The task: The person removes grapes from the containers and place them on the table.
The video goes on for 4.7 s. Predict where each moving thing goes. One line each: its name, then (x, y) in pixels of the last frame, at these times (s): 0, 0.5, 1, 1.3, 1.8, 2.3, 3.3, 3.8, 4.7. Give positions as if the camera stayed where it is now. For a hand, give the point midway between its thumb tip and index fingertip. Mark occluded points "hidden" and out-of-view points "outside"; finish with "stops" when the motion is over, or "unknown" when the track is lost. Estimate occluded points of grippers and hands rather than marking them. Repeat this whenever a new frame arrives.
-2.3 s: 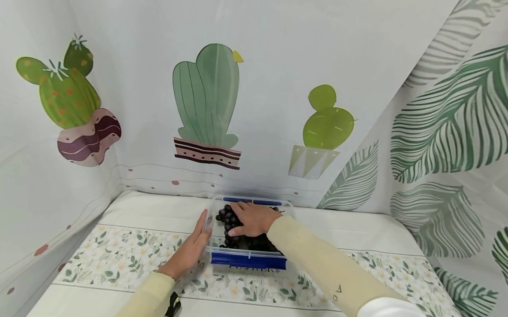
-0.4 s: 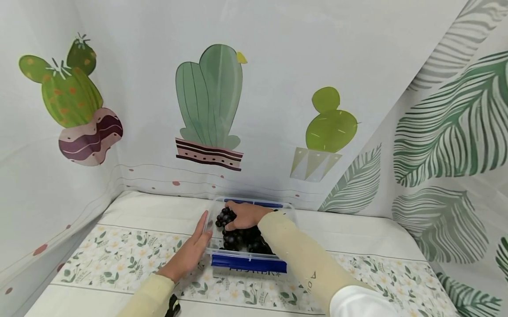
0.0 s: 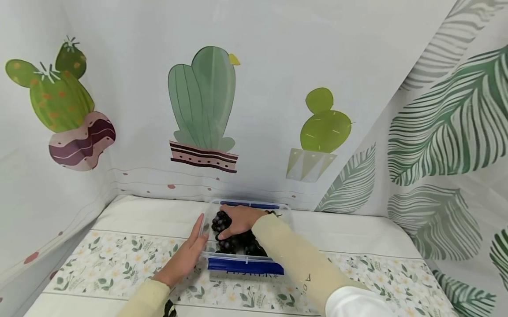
bunch of dark grapes: (225, 229) (224, 230) (223, 230) (223, 232) (223, 234) (223, 233) (223, 230) (227, 223) (236, 215)
right hand: (220, 223) (219, 223) (215, 223) (215, 230) (217, 235) (217, 235) (217, 230) (217, 222) (226, 215)

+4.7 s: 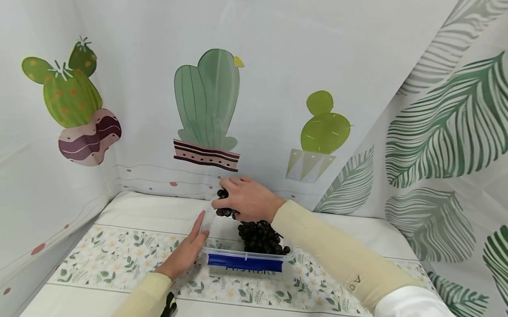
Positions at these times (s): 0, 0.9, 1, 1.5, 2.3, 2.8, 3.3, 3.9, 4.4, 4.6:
bunch of dark grapes: (237, 212) (239, 204) (239, 204) (244, 203) (257, 204) (262, 207) (272, 207) (292, 209) (306, 212) (314, 215)
right hand: (227, 212) (229, 204) (229, 203) (236, 202) (252, 203) (256, 202) (267, 204) (287, 206) (302, 209) (310, 212)

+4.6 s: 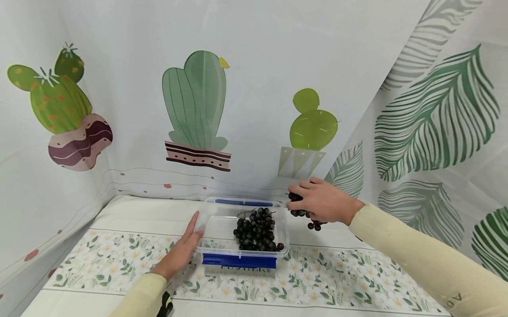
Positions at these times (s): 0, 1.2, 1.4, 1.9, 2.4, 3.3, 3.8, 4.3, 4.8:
bunch of dark grapes: (305, 211) (349, 217) (345, 218) (330, 223) (323, 224) stops
right hand: (301, 209) (346, 218) (344, 221) (324, 228) (316, 229) (304, 229) (297, 232) (291, 225) (274, 223)

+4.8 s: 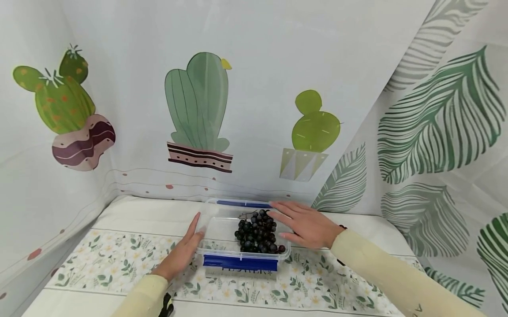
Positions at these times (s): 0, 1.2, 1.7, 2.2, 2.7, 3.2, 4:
right hand: (276, 225) (239, 233) (241, 236) (244, 230) (243, 234) (240, 232) (240, 223)

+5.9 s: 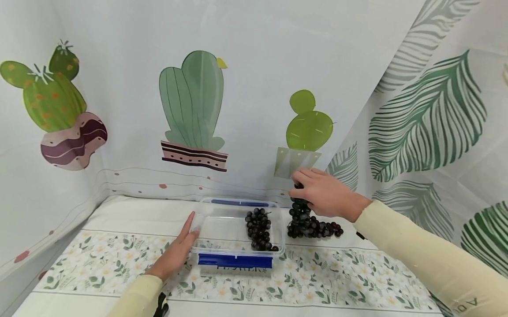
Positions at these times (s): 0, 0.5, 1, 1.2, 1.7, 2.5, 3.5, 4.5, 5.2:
bunch of dark grapes: (299, 206) (329, 221) (342, 228) (343, 230) (335, 240) (318, 249) (314, 253) stops
right hand: (303, 197) (327, 210) (342, 218) (344, 222) (337, 235) (312, 250) (292, 238) (256, 226) (247, 226)

